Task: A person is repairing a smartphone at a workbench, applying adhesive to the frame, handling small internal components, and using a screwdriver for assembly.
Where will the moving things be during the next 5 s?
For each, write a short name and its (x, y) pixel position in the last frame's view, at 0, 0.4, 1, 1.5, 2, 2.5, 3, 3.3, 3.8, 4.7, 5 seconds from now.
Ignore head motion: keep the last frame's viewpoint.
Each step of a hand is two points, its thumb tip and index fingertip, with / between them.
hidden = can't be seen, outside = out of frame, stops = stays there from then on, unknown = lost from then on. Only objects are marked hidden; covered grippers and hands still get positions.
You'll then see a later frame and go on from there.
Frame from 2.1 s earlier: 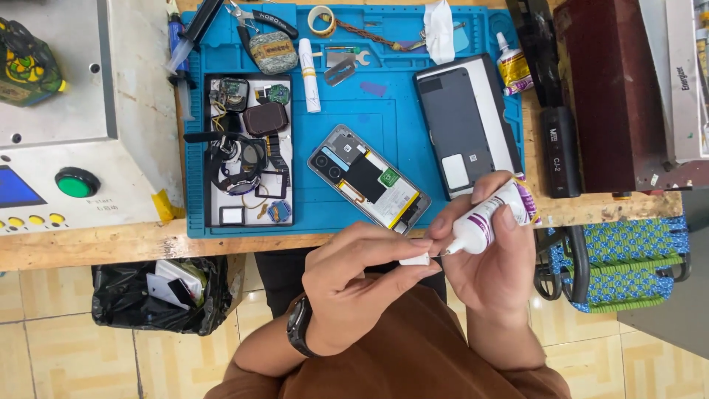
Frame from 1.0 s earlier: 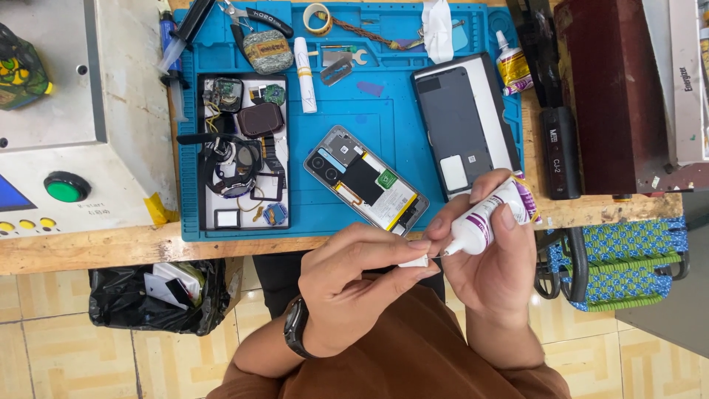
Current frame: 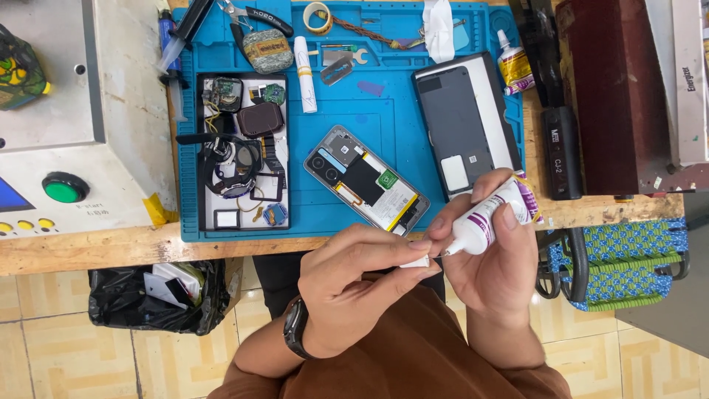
white and purple glue tube: (492, 218) (493, 219) (516, 240) (491, 241) (471, 91) outside stops
small white glue cap: (415, 263) (417, 264) (418, 248) (443, 164) (469, 75) outside stops
dark gray phone back cover: (455, 127) (455, 127) (455, 127) (455, 127) (455, 127) (449, 121) (449, 125) (447, 121) (469, 119) (380, 125) (378, 111)
left hand: (427, 268)/(418, 249) (429, 268)/(421, 251) (421, 254)/(419, 240) (433, 260)/(435, 244) (350, 236)/(400, 163) (354, 215)/(400, 144) (343, 213)/(384, 151) (342, 215)/(383, 153) (354, 220)/(392, 152) (369, 90)/(370, 78) (344, 64)/(341, 56)
right hand: (502, 210)/(478, 203) (505, 212)/(480, 205) (508, 238)/(510, 216) (484, 241)/(470, 227) (493, 21)/(528, 3) (446, 157)/(484, 135) (440, 165)/(490, 137) (438, 165)/(485, 143) (466, 153)/(499, 132) (429, 44)/(407, 48) (411, 90)/(391, 80)

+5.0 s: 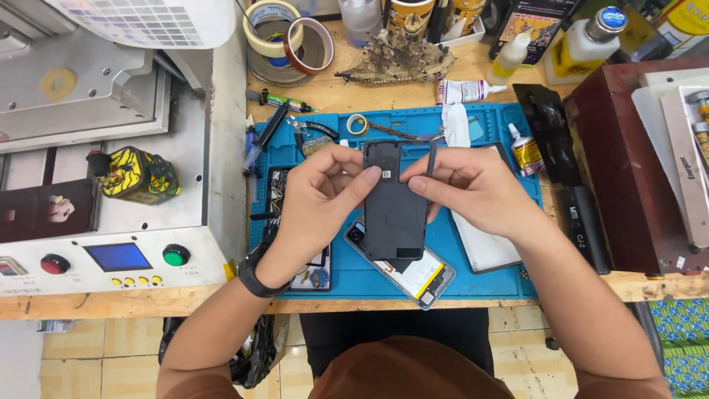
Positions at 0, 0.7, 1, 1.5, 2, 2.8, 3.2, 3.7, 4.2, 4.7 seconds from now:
dark gray phone back cover: (395, 202) (395, 207) (395, 212) (397, 209) (400, 216) (425, 242) (410, 251) (374, 327) (343, 313) (327, 279)
black electric screwdriver tool: (585, 229) (585, 229) (585, 229) (585, 229) (585, 229) (585, 229) (585, 229) (585, 229) (563, 214) (578, 369)
left hand: (369, 171)/(367, 164) (358, 170)/(363, 163) (361, 173)/(364, 169) (356, 169)/(362, 161) (372, 179)/(375, 173) (350, 177)/(346, 201) (213, 369)/(254, 318) (385, 347)/(383, 296) (310, 323)/(351, 266) (297, 283)/(368, 243)
right hand: (421, 185)/(407, 177) (412, 191)/(401, 181) (410, 197)/(397, 185) (418, 193)/(405, 182) (410, 190)/(400, 186) (417, 198)/(416, 208) (408, 213)/(417, 215) (562, 237)/(564, 223) (571, 242)/(577, 239) (592, 358)/(555, 303)

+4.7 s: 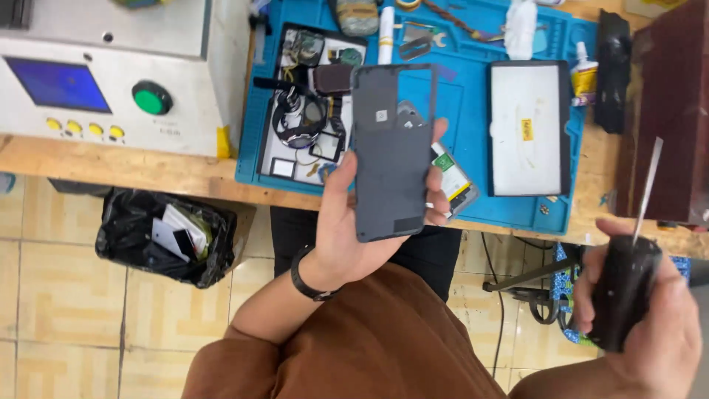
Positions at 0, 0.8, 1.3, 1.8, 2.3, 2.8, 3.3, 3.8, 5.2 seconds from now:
dark gray phone back cover: (393, 152) (403, 151) (407, 153) (405, 155) (409, 155) (409, 153) (410, 151) (414, 151) (414, 144)
black electric screwdriver tool: (624, 290) (502, 271) (511, 253) (503, 255) (500, 256) (497, 258) (495, 262) (495, 268) (492, 271)
left hand: (352, 151)/(440, 123) (348, 151)/(441, 137) (358, 154)/(449, 158) (355, 151)/(447, 160) (357, 153)/(450, 155) (359, 154)/(447, 155) (359, 152)/(451, 157) (362, 151)/(452, 163) (361, 144)/(454, 146)
right hand: (657, 280)/(605, 230) (490, 283)/(484, 241) (493, 271)/(482, 232) (488, 273)/(475, 231) (488, 276)/(475, 233) (485, 278)/(472, 237) (483, 281)/(470, 241) (483, 283)/(469, 246) (479, 288)/(463, 248)

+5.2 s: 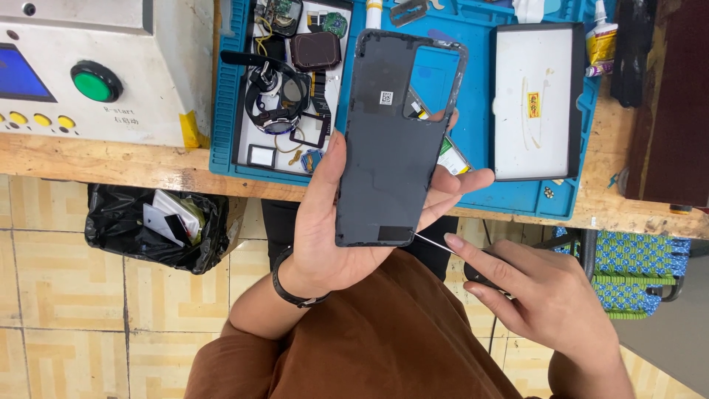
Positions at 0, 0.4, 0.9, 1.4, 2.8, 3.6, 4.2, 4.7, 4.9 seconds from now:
dark gray phone back cover: (395, 140) (395, 138) (386, 133) (363, 129) (322, 122) (321, 119) (323, 123) stops
black electric screwdriver tool: (486, 273) (483, 273) (477, 277) (464, 287) (436, 286) (432, 286) (424, 288) stops
left hand: (334, 140)/(443, 142) (334, 138)/(445, 148) (325, 137)/(433, 114) (304, 145)/(413, 119) (270, 147)/(364, 84) (267, 144)/(364, 81) (268, 147)/(366, 75) stops
right hand: (473, 284)/(456, 243) (471, 285)/(454, 243) (465, 286)/(449, 245) (450, 293)/(442, 244) (423, 286)/(421, 236) (419, 287)/(415, 236) (411, 290)/(406, 239) stops

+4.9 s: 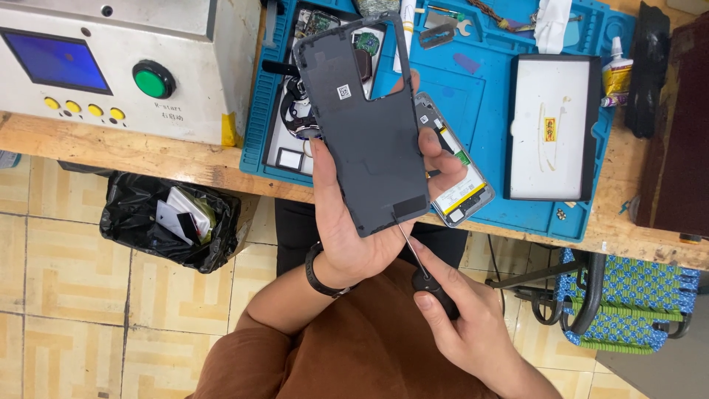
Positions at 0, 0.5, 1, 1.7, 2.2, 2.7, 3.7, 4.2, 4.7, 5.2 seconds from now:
dark gray phone back cover: (364, 126) (365, 128) (357, 125) (358, 125) (357, 125) (355, 124) (343, 125) (341, 126) (331, 131) (347, 125)
left hand: (313, 145)/(407, 87) (316, 147)/(407, 87) (307, 145)/(398, 89) (306, 149)/(400, 92) (306, 148)/(400, 84) (307, 148)/(402, 101) (296, 161)/(380, 91) (294, 172)/(379, 94) (286, 178)/(355, 77) (303, 169)/(384, 92)

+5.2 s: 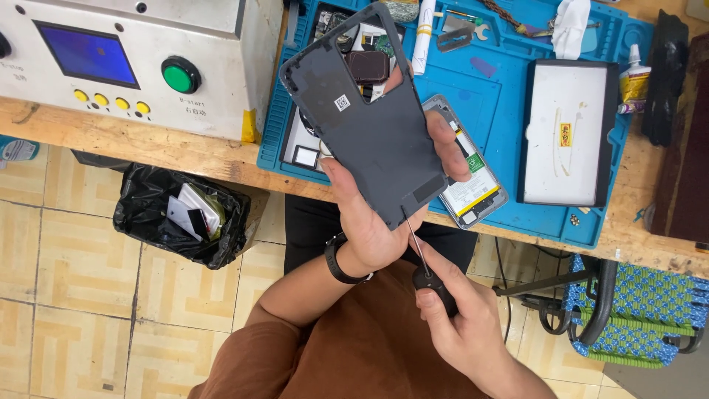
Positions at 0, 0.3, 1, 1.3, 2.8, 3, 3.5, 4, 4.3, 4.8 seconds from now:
dark gray phone back cover: (367, 121) (372, 121) (370, 114) (363, 115) (352, 121) (351, 124) (347, 124) (351, 125) (347, 125) (328, 147)
left hand: (322, 162)/(404, 89) (327, 163)/(404, 108) (323, 156)/(417, 118) (321, 158)/(388, 71) (311, 165)/(360, 69) (313, 169)/(359, 70) (310, 171)/(356, 72) (316, 173)/(360, 71) (317, 178)/(356, 77) (287, 177)/(364, 97)
right hand: (423, 290)/(421, 244) (422, 288)/(421, 244) (419, 289)/(420, 244) (416, 292)/(415, 243) (411, 295)/(413, 242) stops

